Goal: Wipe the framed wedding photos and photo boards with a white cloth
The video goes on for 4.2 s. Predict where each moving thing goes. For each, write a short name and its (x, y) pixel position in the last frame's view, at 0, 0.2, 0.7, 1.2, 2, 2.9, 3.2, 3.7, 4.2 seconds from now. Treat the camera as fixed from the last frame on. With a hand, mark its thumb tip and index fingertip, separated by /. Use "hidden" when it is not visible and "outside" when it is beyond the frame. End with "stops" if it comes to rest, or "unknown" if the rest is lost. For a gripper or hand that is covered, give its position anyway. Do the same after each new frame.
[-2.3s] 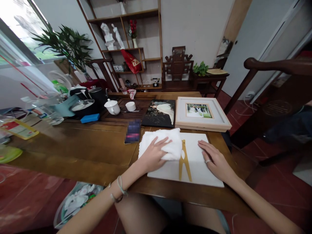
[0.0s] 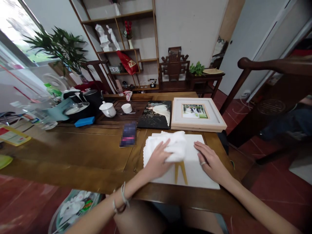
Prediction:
white cloth: (165, 148) (175, 177) (176, 150) (179, 153) (179, 152) (160, 166) (157, 144) (159, 171) (159, 146)
left hand: (172, 162)/(178, 158) (177, 194)/(188, 188) (185, 168)/(186, 162) (191, 171)/(191, 164) (184, 153)/(189, 152) (149, 181)/(169, 183) (164, 159)/(166, 154) (166, 197)/(164, 188) (171, 163)/(164, 161)

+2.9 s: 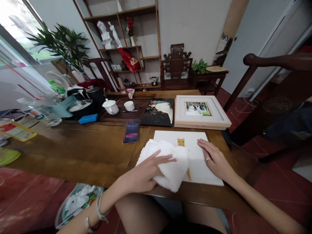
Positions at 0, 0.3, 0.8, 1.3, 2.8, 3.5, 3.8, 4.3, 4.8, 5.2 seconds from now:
white cloth: (164, 162) (161, 141) (163, 167) (163, 143) (159, 138) (164, 150) (171, 139) (168, 138) (187, 137) (180, 139)
left hand: (154, 177)/(173, 179) (167, 155)/(170, 151) (170, 192)/(168, 184) (175, 160)/(168, 158) (169, 150)/(169, 147) (176, 166)/(174, 160) (187, 143)/(180, 143) (179, 140)/(174, 140) (204, 135)/(198, 136) (197, 145)/(193, 141)

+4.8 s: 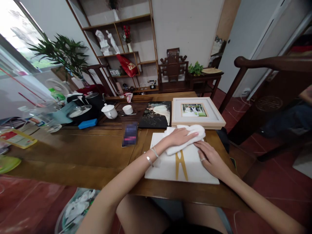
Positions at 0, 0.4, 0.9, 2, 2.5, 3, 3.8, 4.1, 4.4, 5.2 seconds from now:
white cloth: (183, 138) (177, 140) (182, 166) (169, 153) (170, 146) (177, 168) (178, 171) (168, 144) (162, 158) (159, 147)
left hand: (199, 135)/(194, 137) (192, 145)/(189, 141) (196, 185)/(192, 179) (179, 173)/(181, 167) (180, 163)/(183, 158) (187, 189)/(191, 181) (190, 194)/(194, 186) (180, 156)/(180, 148) (169, 173)/(172, 167) (165, 160)/(167, 155)

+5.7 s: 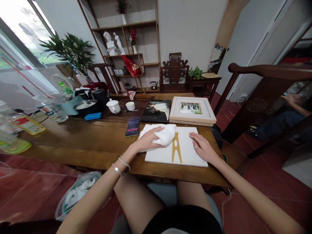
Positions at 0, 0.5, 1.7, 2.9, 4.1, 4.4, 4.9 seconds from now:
white cloth: (158, 136) (157, 149) (160, 147) (167, 140) (167, 147) (170, 134) (179, 155)
left hand: (164, 147)/(165, 140) (161, 163)/(166, 155) (163, 159)/(168, 154) (171, 152)/(178, 147) (170, 159)/(178, 153) (177, 145)/(183, 139) (187, 172)/(189, 165)

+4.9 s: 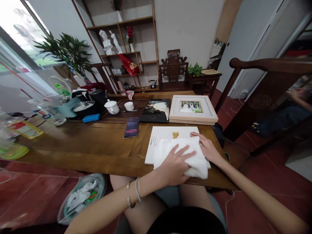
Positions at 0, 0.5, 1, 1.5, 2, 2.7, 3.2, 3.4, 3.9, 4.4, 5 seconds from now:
white cloth: (180, 157) (175, 142) (167, 136) (182, 131) (162, 132) (159, 133) (156, 153) (159, 136) (156, 154) (158, 132) (160, 140)
left hand: (189, 175)/(192, 167) (186, 158)/(187, 151) (176, 144)/(177, 139) (196, 132)/(191, 131) (171, 138)/(172, 132) (168, 140)/(169, 135) (161, 167)/(164, 165) (165, 145)/(167, 140) (163, 169)/(168, 161) (168, 140)/(169, 135) (172, 150)/(173, 145)

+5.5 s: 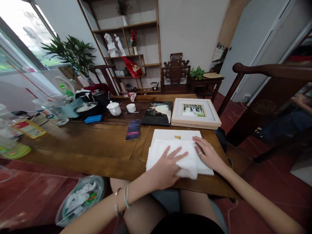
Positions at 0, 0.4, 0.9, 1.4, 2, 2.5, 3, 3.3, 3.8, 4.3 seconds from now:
white cloth: (172, 158) (175, 141) (183, 170) (177, 138) (174, 140) (173, 137) (174, 163) (169, 146) (163, 142) (160, 139)
left hand: (180, 175)/(185, 169) (185, 154)/(186, 148) (193, 189)/(193, 181) (188, 148)/(191, 140) (188, 139)/(186, 136) (187, 137)/(184, 134) (178, 180)/(186, 170) (178, 160)/(180, 155) (172, 157)/(175, 150) (170, 152)/(168, 144)

